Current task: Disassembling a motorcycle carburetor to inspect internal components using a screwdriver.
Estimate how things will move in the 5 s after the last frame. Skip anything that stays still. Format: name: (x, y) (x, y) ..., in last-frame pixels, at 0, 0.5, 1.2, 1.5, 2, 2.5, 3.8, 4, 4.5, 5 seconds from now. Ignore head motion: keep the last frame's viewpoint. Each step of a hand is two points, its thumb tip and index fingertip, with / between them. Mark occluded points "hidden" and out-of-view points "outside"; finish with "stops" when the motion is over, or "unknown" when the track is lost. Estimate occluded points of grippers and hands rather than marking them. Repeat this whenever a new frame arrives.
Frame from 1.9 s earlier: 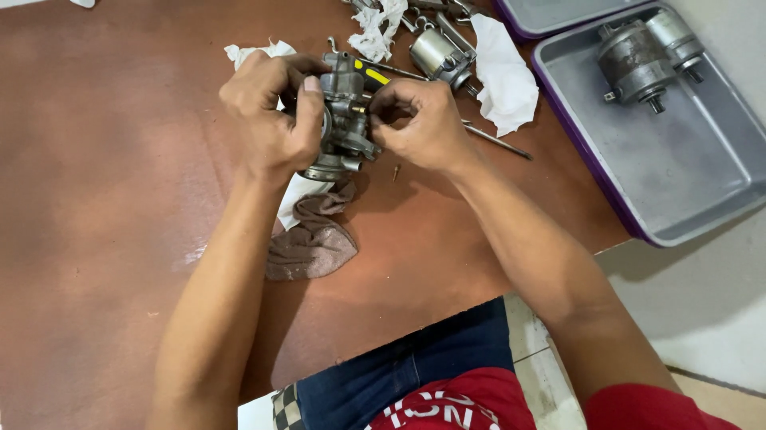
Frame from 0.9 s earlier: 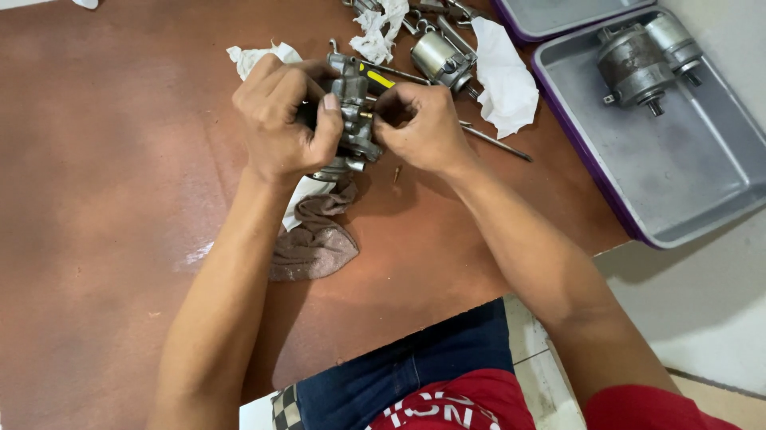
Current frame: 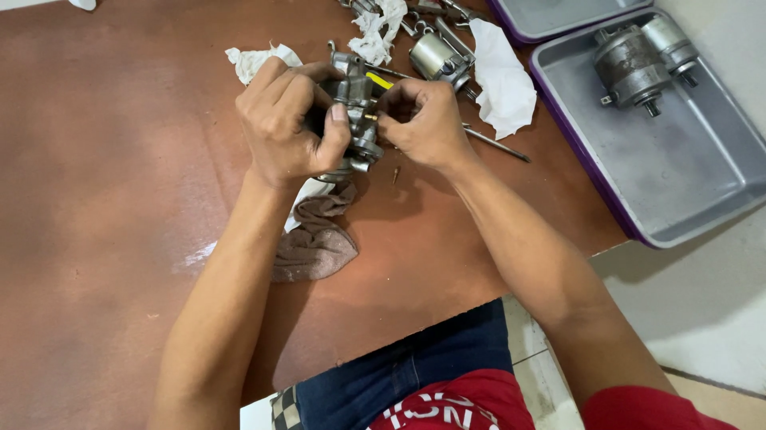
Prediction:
grey metal carburetor: (348, 118) (344, 116) (345, 117) (347, 118) (343, 118) (341, 117) (326, 112) stops
left hand: (343, 108)/(334, 92) (335, 101)/(327, 92) (337, 107)/(324, 108) (340, 105)/(331, 93) (336, 105)/(327, 93) (330, 99)/(318, 108) (308, 93)/(301, 97) (304, 91)/(297, 103) (295, 86)/(300, 99) (298, 90)/(296, 108)
right hand: (378, 121)/(381, 113) (387, 116)/(385, 110) (381, 121)/(376, 112) (380, 124)/(377, 112) (388, 121)/(386, 110) (388, 115)/(388, 100) (415, 176)/(400, 170) (413, 177)/(406, 174) (412, 169)/(397, 159) (412, 174)/(404, 171)

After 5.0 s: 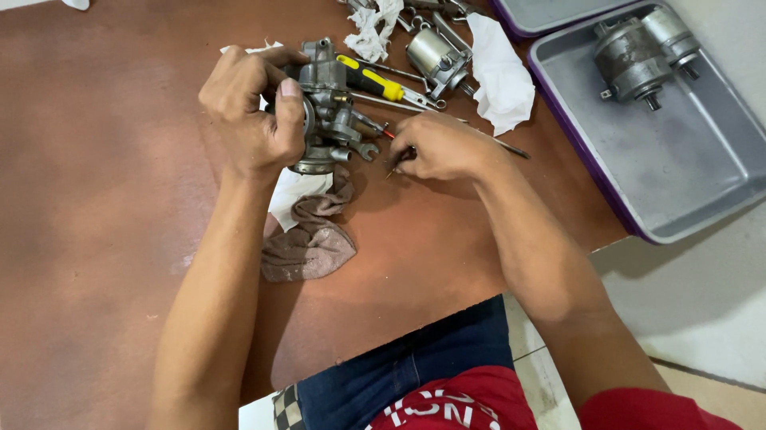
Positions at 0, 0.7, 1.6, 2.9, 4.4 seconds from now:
grey metal carburetor: (322, 109) (326, 110) (345, 122) (340, 121) (323, 119)
slim brass jet: (391, 172) (381, 118) (376, 123) (375, 120) (419, 95)
left hand: (293, 86)/(291, 104) (300, 87)/(302, 102) (329, 101)/(321, 111) (320, 98)/(315, 113) (293, 93)/(306, 77)
right hand: (411, 170)/(403, 167) (394, 127)/(388, 118) (389, 127)/(382, 117) (387, 124)/(385, 117) (427, 104)/(438, 89)

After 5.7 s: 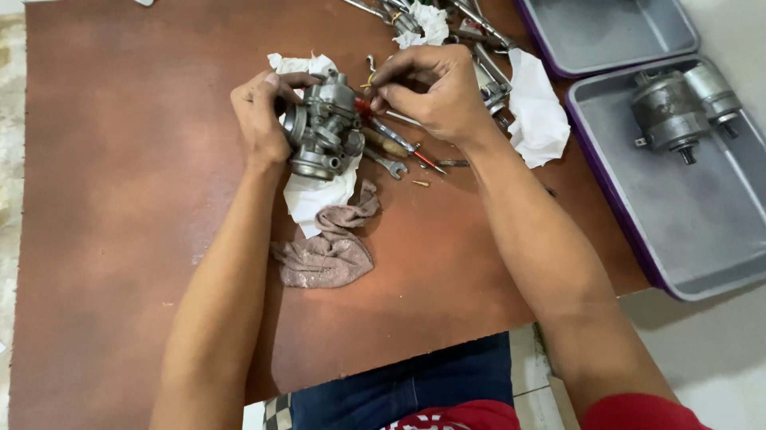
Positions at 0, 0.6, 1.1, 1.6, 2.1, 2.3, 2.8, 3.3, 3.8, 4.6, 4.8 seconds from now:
grey metal carburetor: (323, 125) (294, 125) (291, 124) (294, 124) (298, 122) stops
slim brass jet: (367, 86) (347, 97) (350, 107) (362, 109) hidden hidden hidden hidden hidden hidden hidden
left hand: (273, 82)/(297, 107) (231, 88)/(254, 105) (228, 84)/(257, 102) (226, 84)/(261, 102) (233, 81)/(265, 100) (233, 80)/(265, 99) (225, 81)/(259, 99) (228, 82)/(259, 100) (233, 79)/(266, 96) stops
right hand: (384, 94)/(377, 84) (364, 103)/(353, 95) (367, 113)/(353, 102) (378, 111)/(367, 105) (433, 179)/(432, 177) (538, 65)/(528, 52) (574, 47)/(573, 40) (566, 43)/(567, 40) (438, 112)/(427, 102) (420, 140)/(418, 115) (402, 180)/(398, 176)

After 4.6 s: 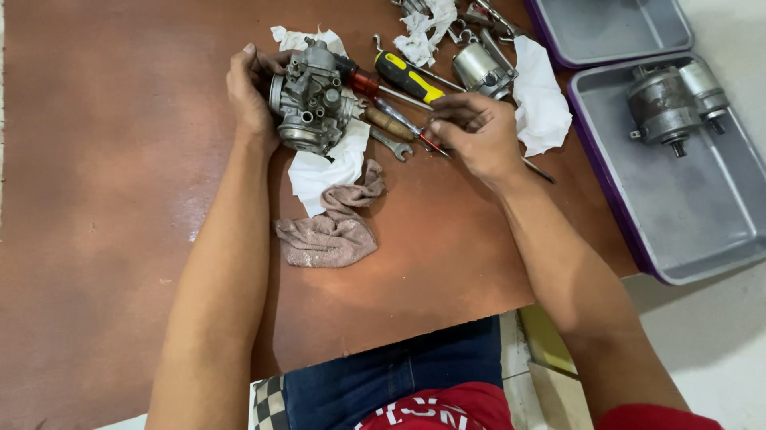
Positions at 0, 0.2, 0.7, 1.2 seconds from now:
right hand: (434, 130)/(434, 105) (413, 170)/(409, 165) (494, 91)/(493, 68) (555, 42)/(570, 49)

